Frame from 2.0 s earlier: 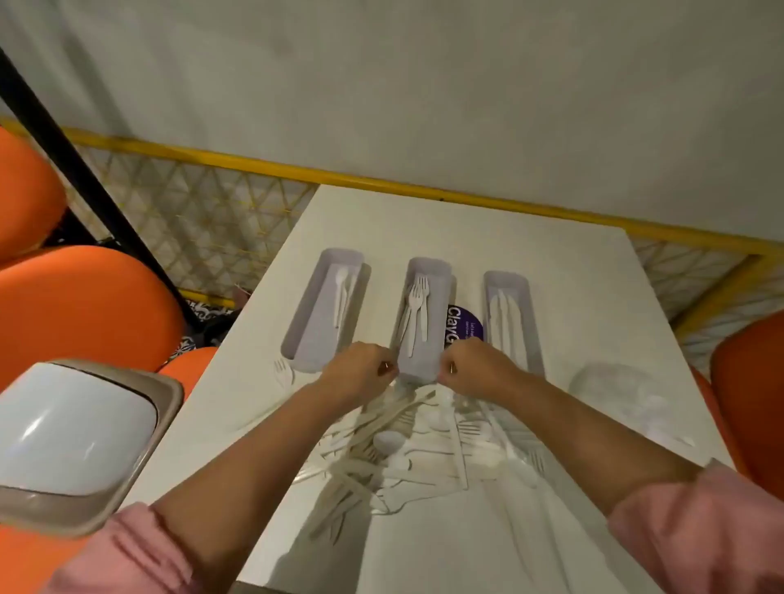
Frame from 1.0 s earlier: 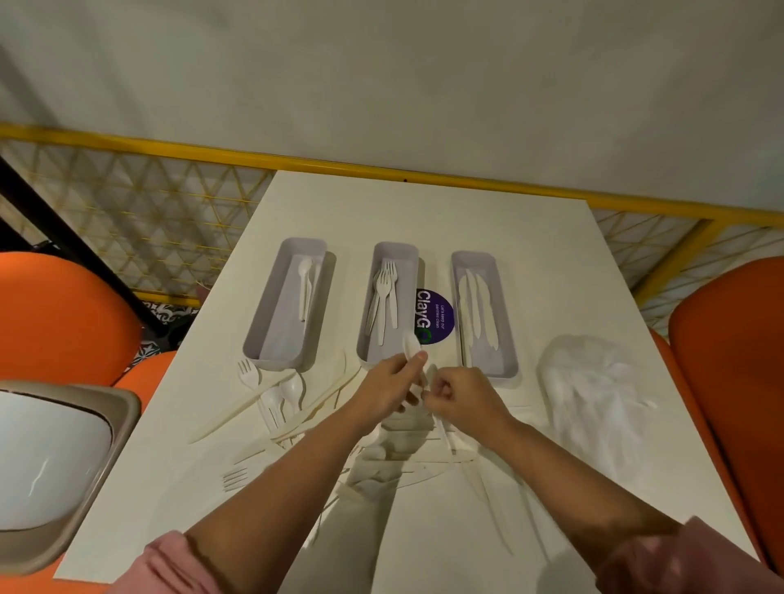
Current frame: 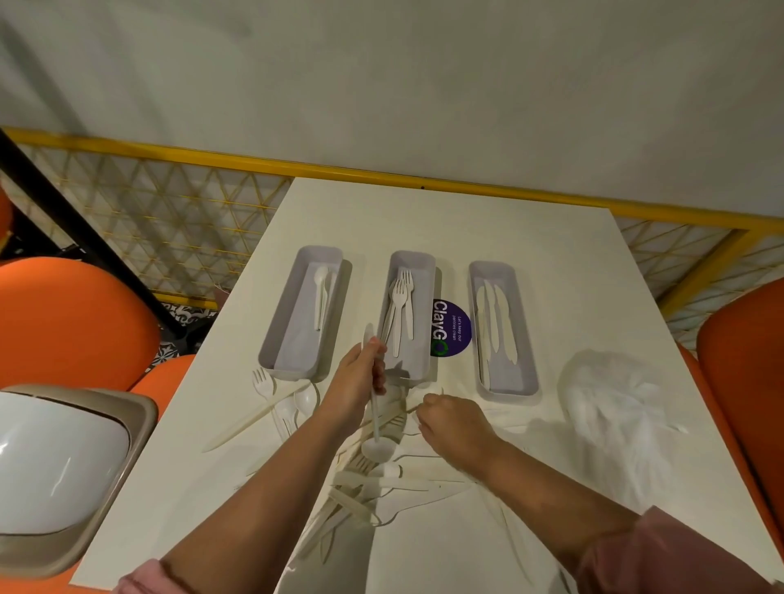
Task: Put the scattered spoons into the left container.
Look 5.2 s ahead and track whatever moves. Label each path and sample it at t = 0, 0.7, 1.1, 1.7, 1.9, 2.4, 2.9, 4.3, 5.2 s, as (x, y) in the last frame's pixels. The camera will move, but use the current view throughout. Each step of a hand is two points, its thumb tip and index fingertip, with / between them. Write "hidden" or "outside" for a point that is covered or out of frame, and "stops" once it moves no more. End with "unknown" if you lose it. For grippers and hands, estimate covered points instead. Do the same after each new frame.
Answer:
white plastic spoon: (372, 377) (388, 366) (366, 368) (365, 363) (353, 346) (319, 326) (335, 316) (314, 289) (305, 293)
white plastic spoon: (431, 410) (399, 372) (368, 371) (367, 366) (354, 349) (323, 329) (338, 319) (318, 290) (310, 294)
white plastic spoon: (404, 452) (404, 452) (404, 452) (410, 445) (405, 411) (409, 350) (342, 321) (322, 291) (314, 295)
left hand: (375, 341)/(392, 351) (383, 321)/(409, 328) (368, 325)/(383, 342) (369, 328)/(377, 336) (352, 309)/(361, 314) (298, 294)/(316, 301) (337, 297)/(344, 298) (308, 303)/(299, 284) (311, 384)/(315, 387)
right hand: (421, 411)/(416, 411) (386, 313)/(388, 326) (394, 369)/(386, 370) (413, 444)/(412, 442) (418, 421)/(425, 421) (422, 355)/(422, 355) (340, 311)/(340, 313) (331, 334)/(324, 310) (351, 390)/(346, 396)

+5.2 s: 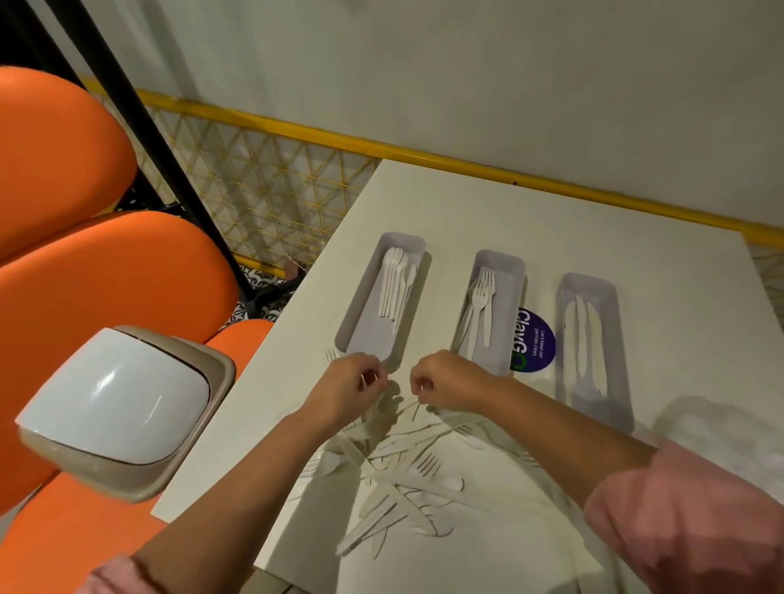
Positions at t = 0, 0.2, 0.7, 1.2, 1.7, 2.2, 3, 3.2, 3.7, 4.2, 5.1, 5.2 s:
cream plastic knife: hidden hidden (394, 413) (387, 349) (366, 347) (377, 359) (508, 347) (526, 338) (573, 366) (598, 392) (585, 362) (588, 365)
cream plastic knife: hidden hidden hidden hidden hidden hidden hidden (436, 445) (497, 422) (579, 377) (578, 365) (581, 368)
left hand: (383, 376)/(386, 379) (382, 395)/(384, 397) (365, 397)/(370, 399) (369, 360)/(384, 372) (360, 341)/(384, 350) (387, 311)/(415, 353) (451, 399)/(453, 412) (472, 450)/(465, 442) (489, 424)/(481, 426) (575, 356)/(576, 368) (573, 394)/(571, 357) (573, 392)/(572, 363)
right hand: (422, 389)/(415, 394) (420, 411)/(419, 404) (419, 410)/(423, 413) (409, 328)/(405, 331) (410, 401)/(401, 391) (400, 371)/(398, 367) (507, 351)/(510, 361) (526, 346)/(529, 359) (561, 357)/(556, 375) (577, 363)/(556, 381) (589, 367)/(587, 357) (591, 362)/(596, 347)

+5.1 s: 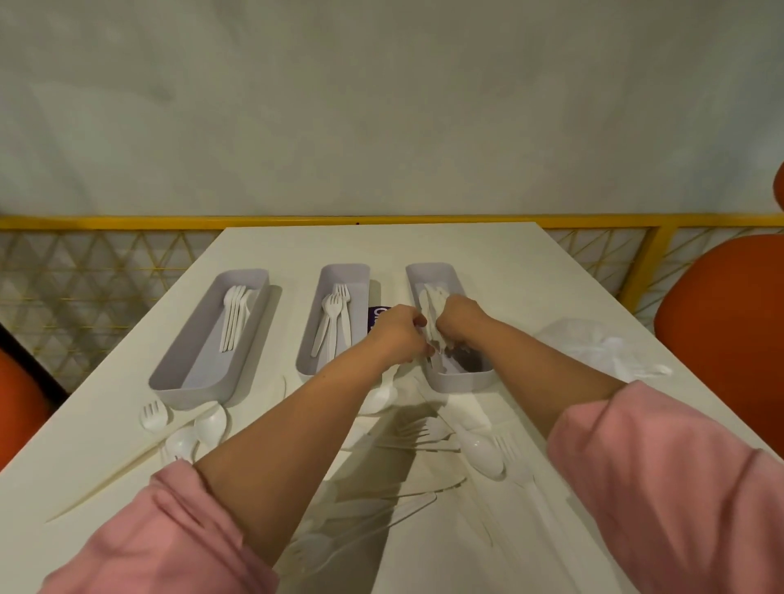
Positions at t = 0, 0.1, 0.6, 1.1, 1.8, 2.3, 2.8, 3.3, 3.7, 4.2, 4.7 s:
white plastic spoon: (371, 402) (371, 402) (362, 406) (353, 410) (390, 334) (389, 333) (310, 346) (273, 351) (269, 344) (270, 334) (198, 333)
white plastic spoon: (468, 441) (468, 441) (468, 441) (467, 442) (426, 351) (393, 334) (312, 347) (275, 352) (271, 345) (272, 335) (202, 334)
white plastic spoon: hidden hidden hidden hidden hidden hidden hidden (307, 425) (319, 389) (275, 326) (196, 337)
left hand: (435, 352)/(425, 323) (432, 348)/(425, 325) (370, 386)/(365, 389) (341, 416)/(337, 408) (379, 335)/(399, 332) (397, 338)/(414, 343) (316, 347)/(317, 364) (287, 354)/(279, 367) (271, 347)/(284, 357) (274, 325)/(293, 341) (202, 328)/(204, 329)
right hand: (443, 325)/(442, 322) (441, 319)/(446, 309) (443, 394)/(461, 394) (464, 463)/(469, 426) (453, 316)/(425, 319) (419, 294)/(426, 260) (354, 392)/(345, 392) (317, 418)/(308, 407) (316, 370)/(292, 367) (278, 298)/(281, 280) (276, 293)/(269, 280)

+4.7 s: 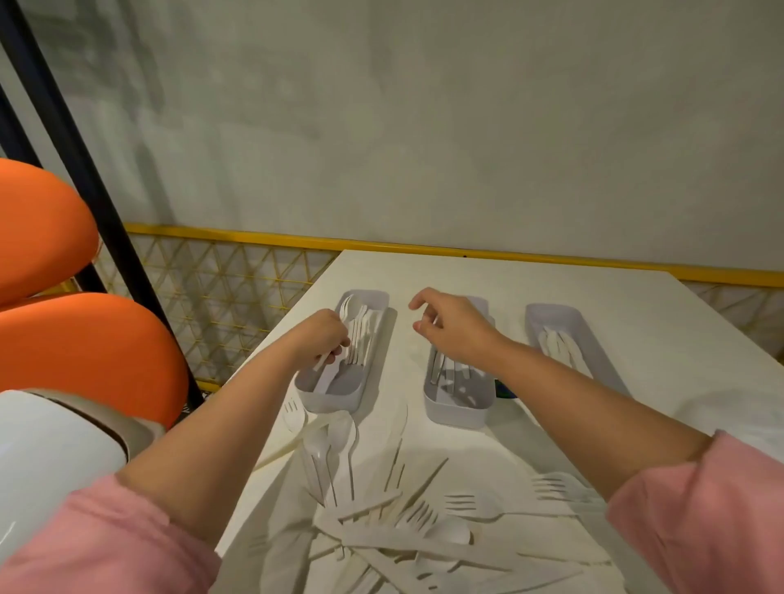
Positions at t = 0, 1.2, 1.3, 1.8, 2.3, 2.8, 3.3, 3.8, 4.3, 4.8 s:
white plastic spoon: (337, 343) (352, 347) (352, 347) (352, 347) hidden hidden hidden hidden hidden hidden
white plastic spoon: (339, 344) (356, 348) (356, 348) (356, 348) hidden hidden hidden hidden hidden hidden
white plastic spoon: (345, 451) (345, 451) (345, 451) (367, 449) (396, 404) (461, 384) (487, 360) (361, 335) (351, 337) (341, 345)
white plastic spoon: (322, 459) (322, 459) (321, 464) (344, 452) (383, 412) (461, 387) (489, 362) (367, 337) (355, 339) (345, 347)
left hand: (339, 338)/(343, 340) (320, 403)/(317, 408) (317, 429)/(311, 431) (339, 440)/(330, 445) (377, 397)/(379, 411) (448, 352)/(460, 373) (492, 357)/(496, 378) (356, 334)/(366, 345) (347, 342)/(340, 344) (321, 344)/(331, 350)
right hand: (415, 316)/(408, 302) (369, 423)/(371, 432) (350, 437)/(371, 451) (363, 462)/(371, 458) (387, 400)/(398, 418) (446, 376)/(466, 399) (483, 366)/(463, 376) (451, 377)/(442, 379) (430, 385)/(426, 388) (400, 419)/(405, 428)

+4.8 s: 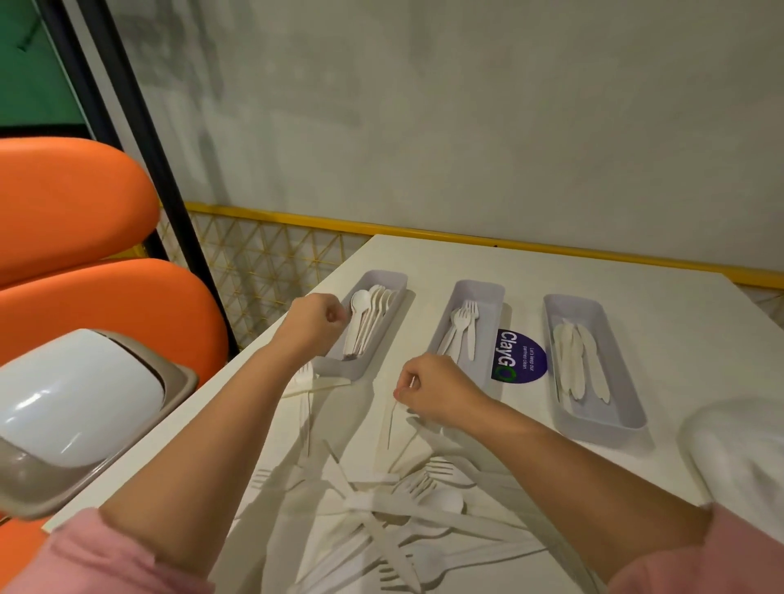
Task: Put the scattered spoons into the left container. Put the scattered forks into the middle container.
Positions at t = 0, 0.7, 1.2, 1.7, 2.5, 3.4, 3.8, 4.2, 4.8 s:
cream plastic knife: (312, 388) (311, 401) (304, 383) (328, 386) (294, 409) (339, 407) (343, 397) (345, 400) (379, 399)
cream plastic knife: (386, 419) (389, 436) (392, 419) (341, 381) (311, 392) (353, 393) (355, 385) (355, 390) (386, 390)
cream plastic knife: (374, 527) (374, 527) (374, 527) (374, 527) (385, 540) (375, 367) (363, 372) (363, 375) (390, 387)
cream plastic knife: hidden hidden hidden hidden hidden hidden (382, 500) (370, 479) (400, 436)
left hand: (331, 314)/(341, 321) (295, 397)/(308, 390) (311, 374)/(317, 375) (337, 348)/(363, 363) (322, 353)/(335, 362) (362, 360)/(380, 377) (363, 360)/(381, 378) (363, 364)/(381, 382) (386, 380)/(401, 399)
right hand: (394, 387)/(399, 397) (392, 420)/(406, 427) (391, 396)/(401, 415) (350, 359)/(348, 388) (331, 498)/(353, 474) (381, 344)/(380, 354) (420, 457)/(389, 433) (422, 457)/(415, 440) (452, 419)/(444, 415)

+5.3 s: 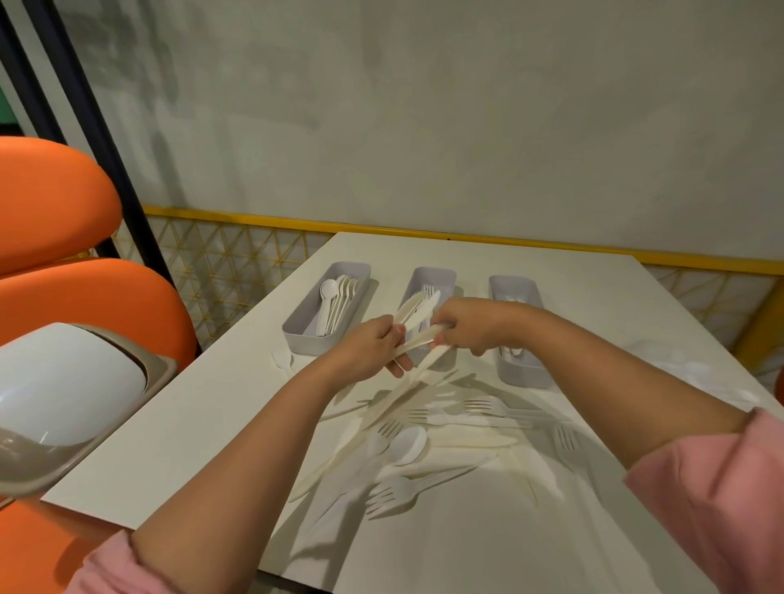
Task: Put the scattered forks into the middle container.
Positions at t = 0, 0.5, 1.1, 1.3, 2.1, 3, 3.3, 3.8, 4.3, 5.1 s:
cream plastic knife: (394, 328) (413, 323) (443, 303) (462, 302) (526, 314) (527, 323) stops
cream plastic knife: (397, 329) (414, 325) (439, 306) (457, 305) (523, 319) (528, 327) hidden hidden hidden hidden
cream plastic knife: (407, 326) (420, 322) (441, 307) (458, 306) (525, 319) (530, 328) hidden hidden hidden hidden
cream plastic knife: (414, 343) (437, 312) (442, 310) (460, 309) (518, 320) (521, 328) hidden hidden hidden hidden
white plastic fork: hidden hidden (471, 416) (471, 416) (471, 416) (471, 416) (473, 418) (477, 421) (455, 375) (479, 347)
white plastic fork: hidden hidden hidden (514, 409) (514, 409) (514, 409) (514, 409) (509, 410) (496, 353) (477, 349)
left hand: (403, 320)/(406, 343) (450, 324)/(434, 315) (445, 284)/(456, 288) (461, 280)/(462, 285) (519, 350)/(511, 316) (517, 344)/(509, 313) (480, 369)/(484, 361) (434, 416)/(431, 403) (444, 374)/(446, 380) (445, 321)/(450, 309)
right hand: (435, 337)/(439, 351) (444, 285)/(449, 273) (447, 291)/(421, 305) (457, 308)/(437, 313) (526, 328)/(520, 329) (525, 307)/(514, 295) (519, 380)/(516, 384) (523, 410)/(515, 402) (504, 355)/(499, 357) (462, 364)/(463, 363)

